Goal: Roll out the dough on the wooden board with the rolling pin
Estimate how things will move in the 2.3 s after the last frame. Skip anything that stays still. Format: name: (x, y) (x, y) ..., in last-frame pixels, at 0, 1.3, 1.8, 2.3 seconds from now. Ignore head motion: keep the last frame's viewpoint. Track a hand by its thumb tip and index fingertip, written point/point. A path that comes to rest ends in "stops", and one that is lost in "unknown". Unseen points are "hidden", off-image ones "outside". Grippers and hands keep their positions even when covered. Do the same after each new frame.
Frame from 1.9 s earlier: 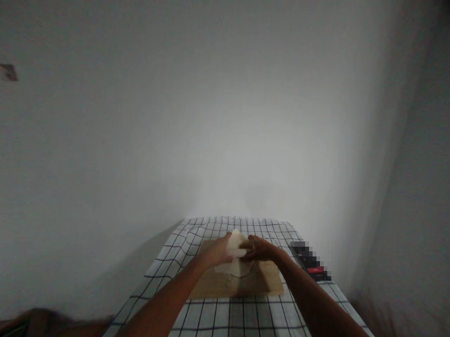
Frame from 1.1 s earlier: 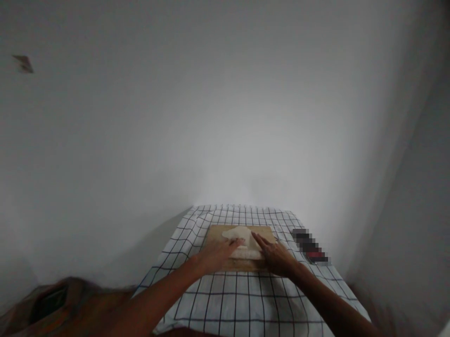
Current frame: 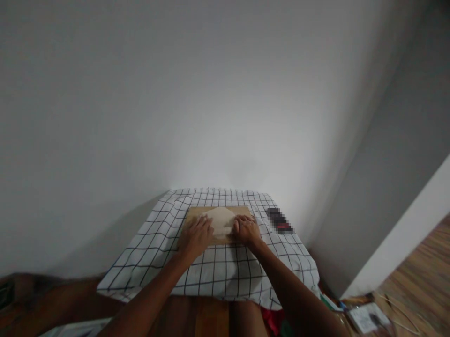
wooden rolling pin: (222, 231) hidden hidden (221, 207)
left hand: (211, 228)/(214, 220) (221, 210)/(219, 213) (222, 202)/(218, 206) (221, 194)/(217, 198)
right hand: (236, 221)/(235, 221) (224, 209)/(225, 213) (224, 203)/(225, 208) (224, 195)/(229, 200)

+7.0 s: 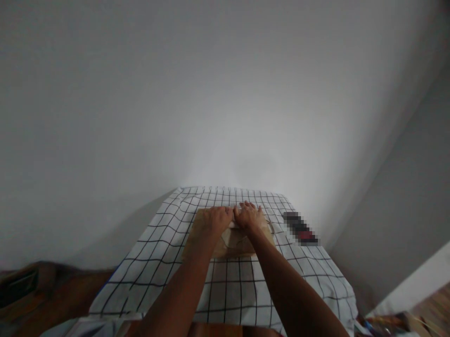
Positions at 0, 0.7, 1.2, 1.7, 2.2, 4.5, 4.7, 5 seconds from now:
pale flattened dough: (231, 235) (233, 233) (232, 231) (232, 229) (233, 230) (232, 221) (233, 220) (233, 236)
wooden rolling pin: (233, 225) (234, 216) (233, 213) (234, 210) hidden hidden hidden hidden
left hand: (229, 210)/(225, 216) (232, 199)/(228, 206) (232, 197)/(227, 203) (233, 196)/(227, 201) (233, 200)/(228, 200) (230, 231)/(227, 228) (231, 223)/(228, 219) (232, 214)/(229, 218)
right hand: (237, 207)/(240, 206) (239, 199)/(239, 199) (237, 197)/(240, 203) (238, 197)/(240, 203) (238, 202)/(239, 206) (239, 226)/(243, 225) (239, 222)/(243, 223) (238, 212)/(238, 216)

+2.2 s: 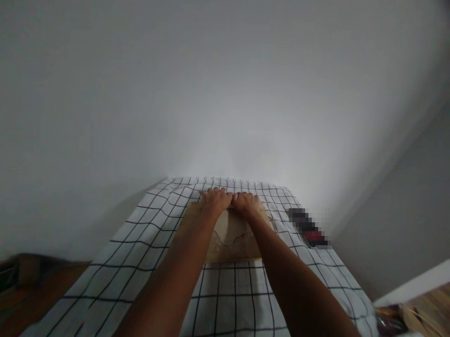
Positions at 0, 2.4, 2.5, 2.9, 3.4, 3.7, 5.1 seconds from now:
pale flattened dough: (230, 227) (228, 218) (230, 217) (230, 236) (231, 229) stops
left hand: (230, 193)/(224, 193) (225, 232)/(222, 226) (226, 221)/(224, 215) (228, 209)/(225, 213) (231, 191)/(226, 198) (232, 187)/(228, 193) (232, 201)/(228, 204)
right hand: (236, 196)/(237, 200) (237, 225)/(241, 222) (236, 219)/(241, 221) (236, 207)/(236, 212) (237, 191)/(238, 190) (237, 188)/(238, 190) (240, 204)/(239, 207)

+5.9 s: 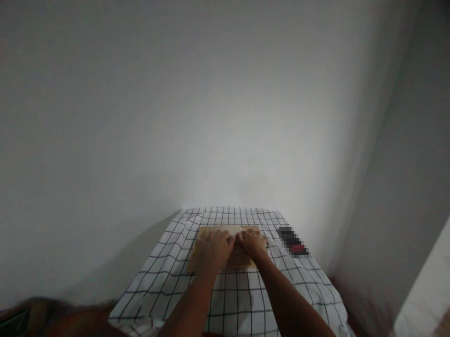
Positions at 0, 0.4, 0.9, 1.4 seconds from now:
pale flattened dough: (234, 249) (233, 237) (233, 242) (232, 242)
right hand: (240, 234)/(242, 238) (238, 245)/(242, 245) (235, 260)/(241, 249) (233, 257)/(243, 241)

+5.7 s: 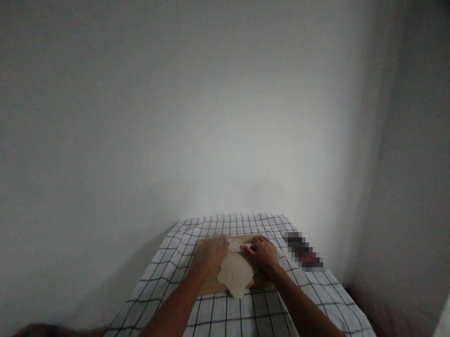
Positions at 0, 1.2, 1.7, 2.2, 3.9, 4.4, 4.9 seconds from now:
wooden rolling pin: (236, 247) (239, 242) (239, 249) (239, 255) (242, 250) (239, 263) (234, 273)
left hand: (228, 249)/(229, 242) (230, 236)/(231, 232) unknown
right hand: (244, 246)/(251, 245) (253, 236)/(254, 239) (254, 245)/(254, 244) (253, 255)/(256, 253) (256, 248)/(257, 250) (252, 262)/(256, 263) (254, 276)/(260, 268)

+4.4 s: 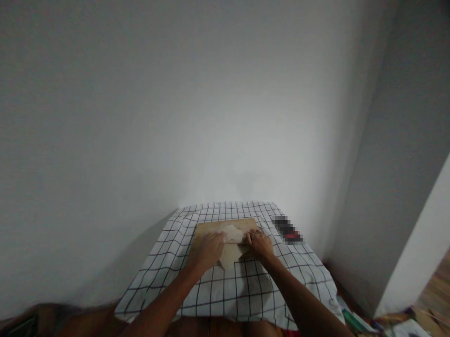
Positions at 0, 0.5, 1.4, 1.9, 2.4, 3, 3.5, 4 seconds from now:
pale flattened dough: (231, 245) (228, 246) (229, 232) (226, 238) (227, 241) (227, 234) stops
wooden rolling pin: (233, 240) (229, 247) (258, 218) (266, 219) stops
left hand: (223, 240)/(227, 235) (211, 261)/(213, 237) (225, 215)/(225, 219) (238, 251)/(238, 238) (236, 261)/(239, 251) (242, 249)/(246, 239) (235, 239)/(232, 229) (236, 244)/(237, 239)
right hand: (244, 239)/(247, 239) (245, 249)/(251, 243) (265, 230)/(265, 238) stops

